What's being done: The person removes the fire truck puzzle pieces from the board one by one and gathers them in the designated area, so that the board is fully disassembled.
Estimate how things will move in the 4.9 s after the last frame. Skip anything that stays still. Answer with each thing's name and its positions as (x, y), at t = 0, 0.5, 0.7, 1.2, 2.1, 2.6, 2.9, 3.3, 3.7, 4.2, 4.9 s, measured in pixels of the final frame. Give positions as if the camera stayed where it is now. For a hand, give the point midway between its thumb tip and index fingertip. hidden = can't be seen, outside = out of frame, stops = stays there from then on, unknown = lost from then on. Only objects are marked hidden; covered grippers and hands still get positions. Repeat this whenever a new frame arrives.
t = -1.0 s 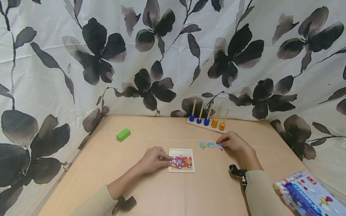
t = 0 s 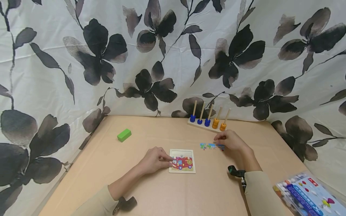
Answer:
right hand: (215, 142) (203, 142) (198, 144) (189, 148) (177, 158) (175, 161) (175, 161) (175, 161) (175, 161) stops

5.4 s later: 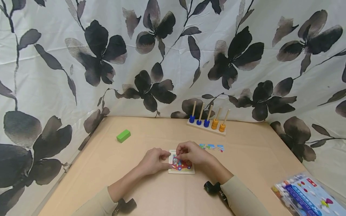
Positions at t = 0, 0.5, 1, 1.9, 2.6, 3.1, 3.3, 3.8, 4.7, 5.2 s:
fire truck puzzle piece with windshield: (176, 160) (181, 157) (190, 151) (202, 149) (205, 154) (205, 156) stops
right hand: (176, 157) (182, 154) (192, 149) (203, 149) (205, 152) stops

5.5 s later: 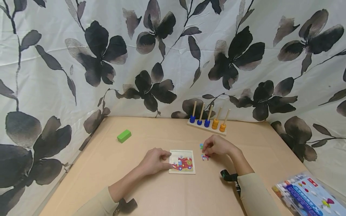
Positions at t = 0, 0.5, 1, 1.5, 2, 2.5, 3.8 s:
right hand: (204, 153) (198, 147) (191, 149) (184, 155) (180, 160) stops

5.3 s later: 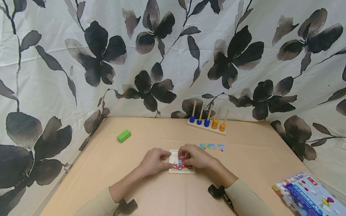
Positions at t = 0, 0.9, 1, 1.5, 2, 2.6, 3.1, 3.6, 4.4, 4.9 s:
red puzzle piece with blue window: (182, 160) (185, 157) (188, 156) (196, 152) (203, 151) (209, 152) (213, 156) stops
right hand: (179, 161) (184, 155) (186, 154) (195, 150) (203, 148) (210, 150) (213, 153) stops

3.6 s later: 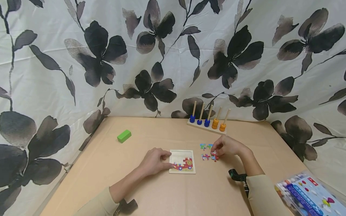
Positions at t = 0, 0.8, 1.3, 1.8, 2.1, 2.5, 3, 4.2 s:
right hand: (214, 155) (213, 155) (213, 155) (213, 153) (210, 147) (205, 145) (198, 148) (187, 159)

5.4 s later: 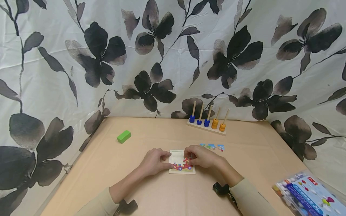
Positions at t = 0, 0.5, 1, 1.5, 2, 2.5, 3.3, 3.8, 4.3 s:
red puzzle piece with yellow hose reel: (188, 161) (188, 161) (189, 160) (197, 153) (208, 152) (214, 152) (222, 154) (224, 156) (225, 157)
right hand: (185, 162) (186, 161) (188, 158) (196, 152) (207, 150) (215, 149) (222, 151) (225, 154) (224, 155)

